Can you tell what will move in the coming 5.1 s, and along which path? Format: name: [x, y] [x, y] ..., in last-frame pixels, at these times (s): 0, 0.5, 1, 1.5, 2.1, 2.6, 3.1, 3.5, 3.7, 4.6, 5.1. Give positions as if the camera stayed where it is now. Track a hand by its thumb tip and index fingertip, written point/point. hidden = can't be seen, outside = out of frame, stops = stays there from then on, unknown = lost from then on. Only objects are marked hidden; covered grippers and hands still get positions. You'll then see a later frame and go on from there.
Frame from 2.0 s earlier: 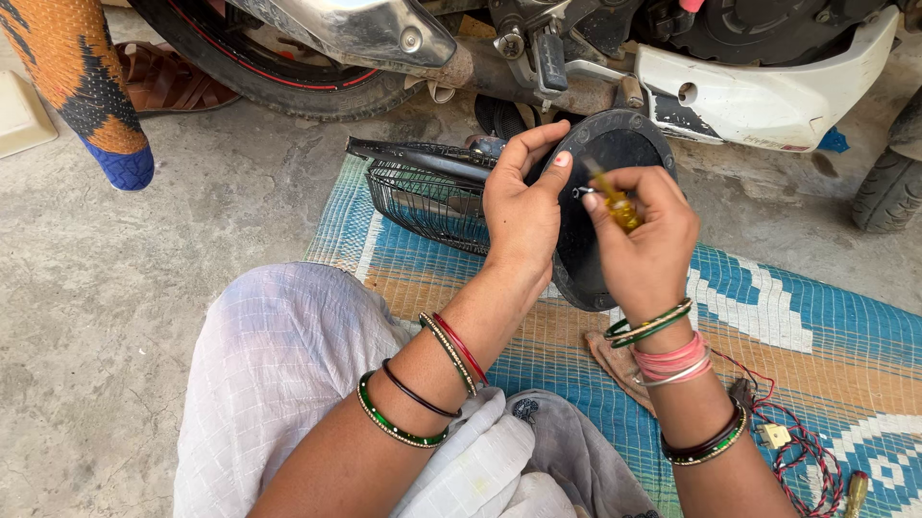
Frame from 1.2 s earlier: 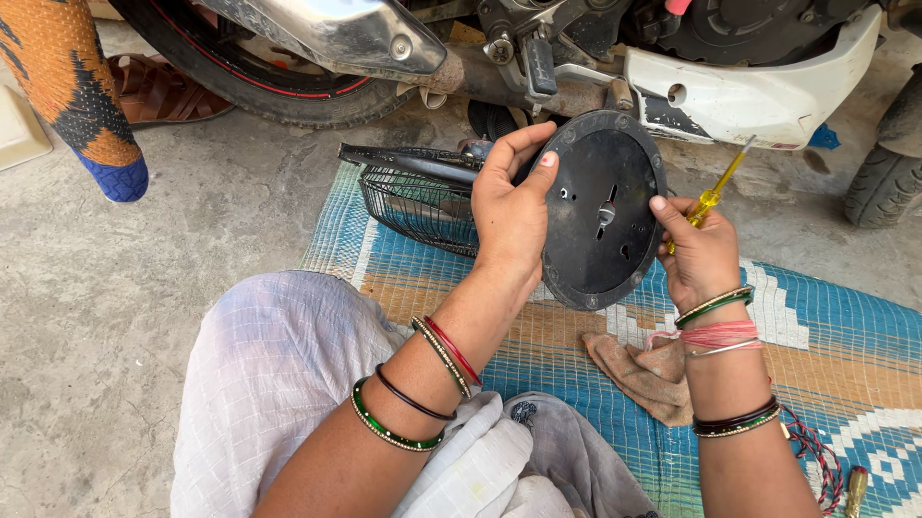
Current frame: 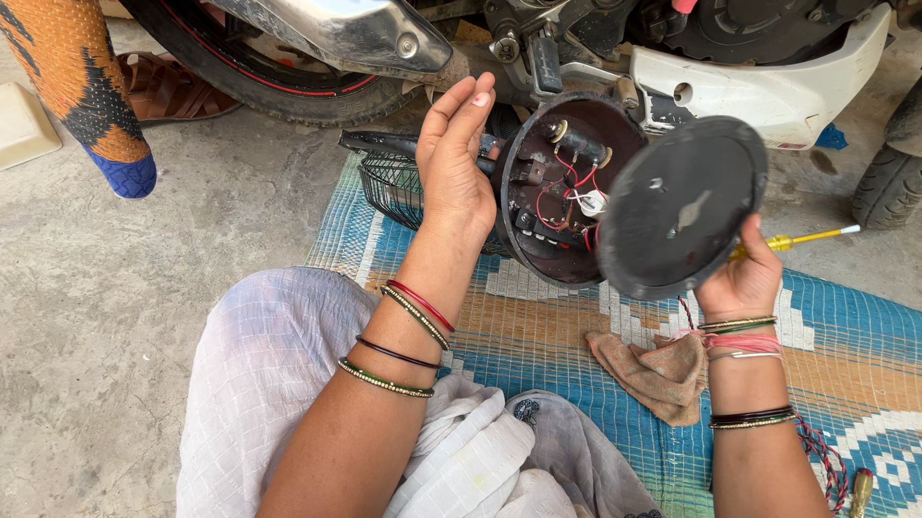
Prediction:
round black base cover plate: [681, 209] [639, 346] [592, 312] [586, 316] stops
yellow screwdriver: [792, 240] [741, 332] [687, 333] [662, 324] [691, 327] [680, 348] [653, 337] [624, 317] stops
tan cleaning rag: [653, 373] [653, 373] [653, 373] [653, 373] [653, 373] [698, 370] [687, 368] [649, 370] [660, 364] [614, 118] [600, 146]
left hand: [482, 105]/[473, 89] [457, 104]/[447, 89] [456, 107]/[451, 93] [462, 106]/[454, 93] [461, 107]/[453, 95] [457, 107]/[452, 95] [458, 108]/[452, 95] [475, 105]/[459, 91] [490, 107]/[465, 82] [530, 141]/[491, 86] [542, 142]/[521, 116]
right hand: [757, 213]/[737, 194] [693, 324]/[685, 317] [634, 327]/[633, 326] [616, 332]/[611, 326] [654, 338]/[653, 338] [636, 367]/[659, 369] [635, 354]/[651, 345] [663, 389]/[676, 386] [723, 352]/[734, 351] [545, 176]/[545, 126] [618, 150]/[628, 152]

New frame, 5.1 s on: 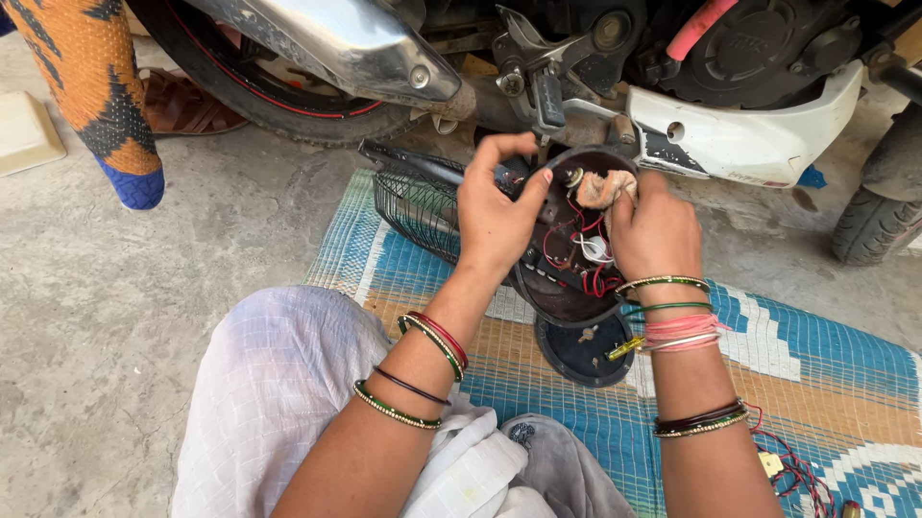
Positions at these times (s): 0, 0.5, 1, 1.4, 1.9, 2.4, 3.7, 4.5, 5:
black table fan: [547, 230] [544, 232] [544, 235] [541, 236] [537, 231] [543, 231] [538, 229] [529, 230] [521, 240]
tan cleaning rag: [608, 187] [598, 191] [610, 201] [606, 195] [601, 215] [609, 221] [643, 217] [574, 185] [570, 184]
left hand: [549, 175]/[530, 151] [547, 192]/[541, 171] [550, 186]/[541, 167] [547, 186]/[534, 170] [539, 182]/[526, 165] [543, 176]/[525, 165] [535, 179]/[520, 168] [527, 173]/[510, 160] [533, 175]/[517, 165]
right hand: [621, 185]/[629, 188] [624, 197]/[615, 185] [597, 254]/[616, 205] [609, 193]/[603, 164] [628, 202]/[610, 186] [627, 229]/[630, 215] [687, 188]/[662, 161] [576, 246]/[559, 223] [547, 250]/[543, 215]

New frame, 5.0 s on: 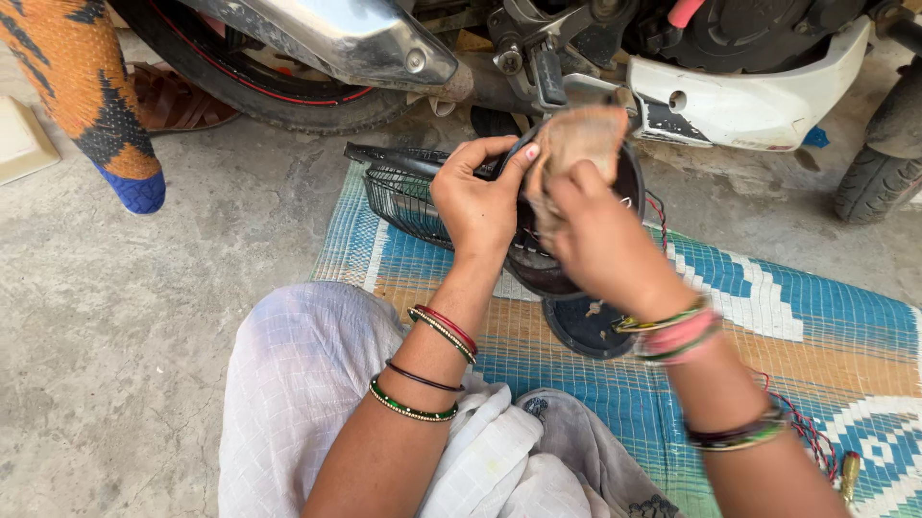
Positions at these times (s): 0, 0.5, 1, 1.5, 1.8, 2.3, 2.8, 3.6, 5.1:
black table fan: [524, 216] [525, 227] [582, 161] [527, 214] [532, 196] [539, 194] [543, 202] [546, 205] [553, 202]
tan cleaning rag: [576, 155] [569, 152] [547, 204] [609, 134] [608, 252] [558, 268] [553, 279] [669, 225] [587, 242]
right hand: [551, 224]/[546, 189] [562, 213]/[537, 179] [533, 256]/[516, 245] [614, 227]/[614, 193] [594, 263]/[644, 303] [568, 298]/[550, 281] [578, 293]/[532, 256] [727, 274]/[709, 260] [574, 305]/[556, 282]

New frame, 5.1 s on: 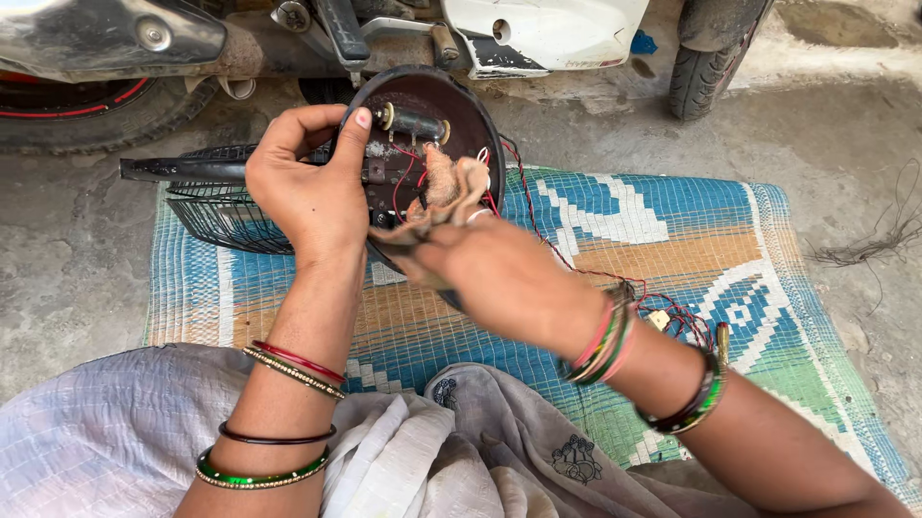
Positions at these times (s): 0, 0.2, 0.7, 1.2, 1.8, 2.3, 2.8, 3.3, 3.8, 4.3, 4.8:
tan cleaning rag: [439, 206] [426, 252] [419, 205] [463, 215] [429, 215] [438, 229] [419, 251] [397, 260] [396, 268] [440, 234] [454, 248]
right hand: [445, 278]/[419, 258] [461, 229]/[418, 216] [452, 289]/[397, 252] [523, 189]/[481, 183] [444, 293]/[412, 256] [455, 297]/[406, 245] [424, 300]/[369, 233] [409, 291]/[379, 228] [401, 283]/[374, 231] [439, 295]/[403, 256] [473, 299]/[429, 255]

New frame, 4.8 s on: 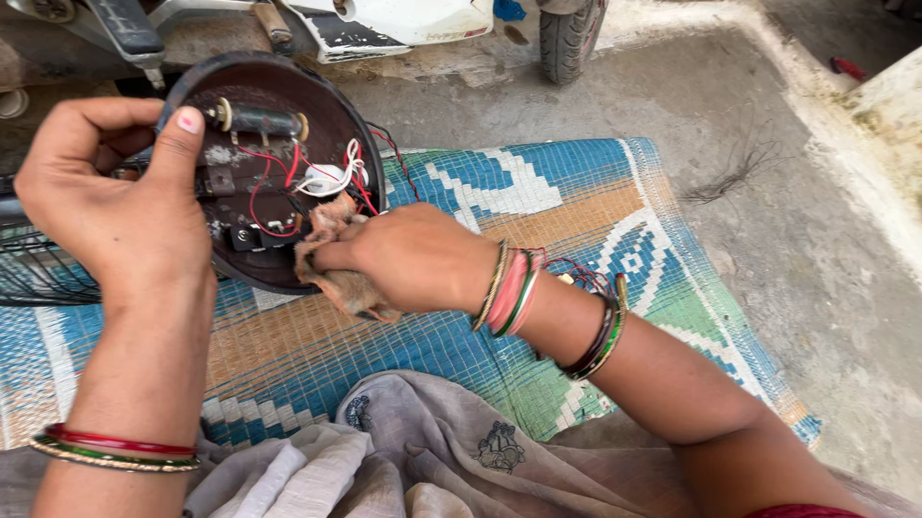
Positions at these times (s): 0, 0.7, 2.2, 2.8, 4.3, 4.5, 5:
black table fan: [238, 176] [233, 173] [225, 171] [240, 170] [241, 178] [247, 178] [262, 181]
tan cleaning rag: [337, 256] [322, 231] [338, 98] [354, 268] [280, 325] [364, 266] [397, 107]
left hand: [198, 115]/[163, 117] [183, 114]/[150, 112] [186, 104]/[153, 106] [193, 107]/[165, 115] [196, 109]/[165, 119] [212, 119]/[178, 123] [225, 128]/[197, 124]
right hand: [369, 309]/[310, 269] [323, 307]/[288, 268] [408, 133]/[392, 51] [414, 299]/[386, 263] [317, 339]/[248, 254] [376, 282]/[338, 243] [493, 119]/[443, 82]

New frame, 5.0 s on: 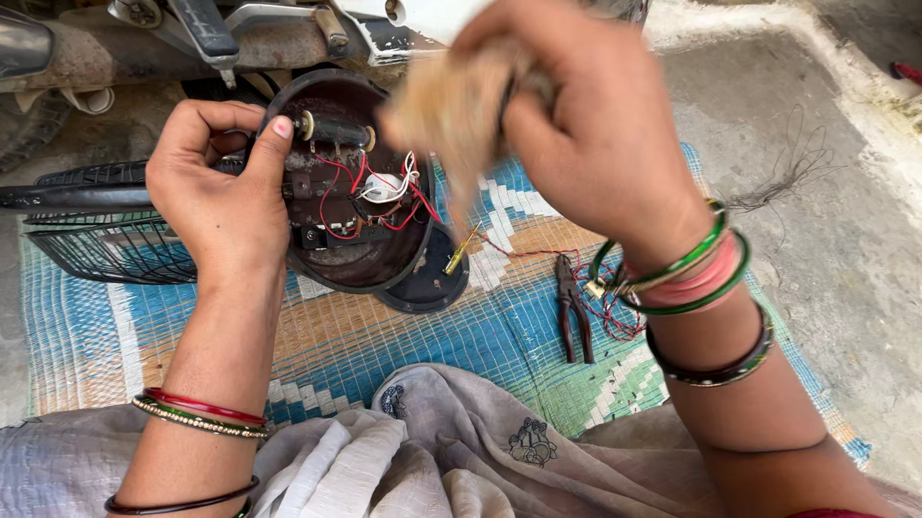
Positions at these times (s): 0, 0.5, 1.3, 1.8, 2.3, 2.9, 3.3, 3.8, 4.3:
black table fan: [317, 181] [312, 180] [302, 170] [303, 171] [307, 174] [315, 171] [294, 173] [286, 183] [275, 162]
tan cleaning rag: [449, 112] [471, 56] [548, 305] [511, 367] [426, 290] [363, 245] [332, 191] [328, 190] [280, 223]
left hand: [286, 130]/[262, 127] [283, 121]/[257, 125] [263, 104]/[239, 107] [265, 104]/[242, 107] [268, 110]/[246, 111] [274, 112]/[254, 114] [274, 116]/[249, 118] [272, 127]/[250, 128] [236, 112]/[214, 108]
right hand: [543, 124]/[495, 88] [563, 80]/[529, 34] [526, 261]/[525, 261] [455, 315]/[441, 294] [434, 315]/[419, 276] [381, 306]/[366, 260] [331, 286]/[316, 238] [335, 312]/[294, 253] [326, 270]/[319, 230]

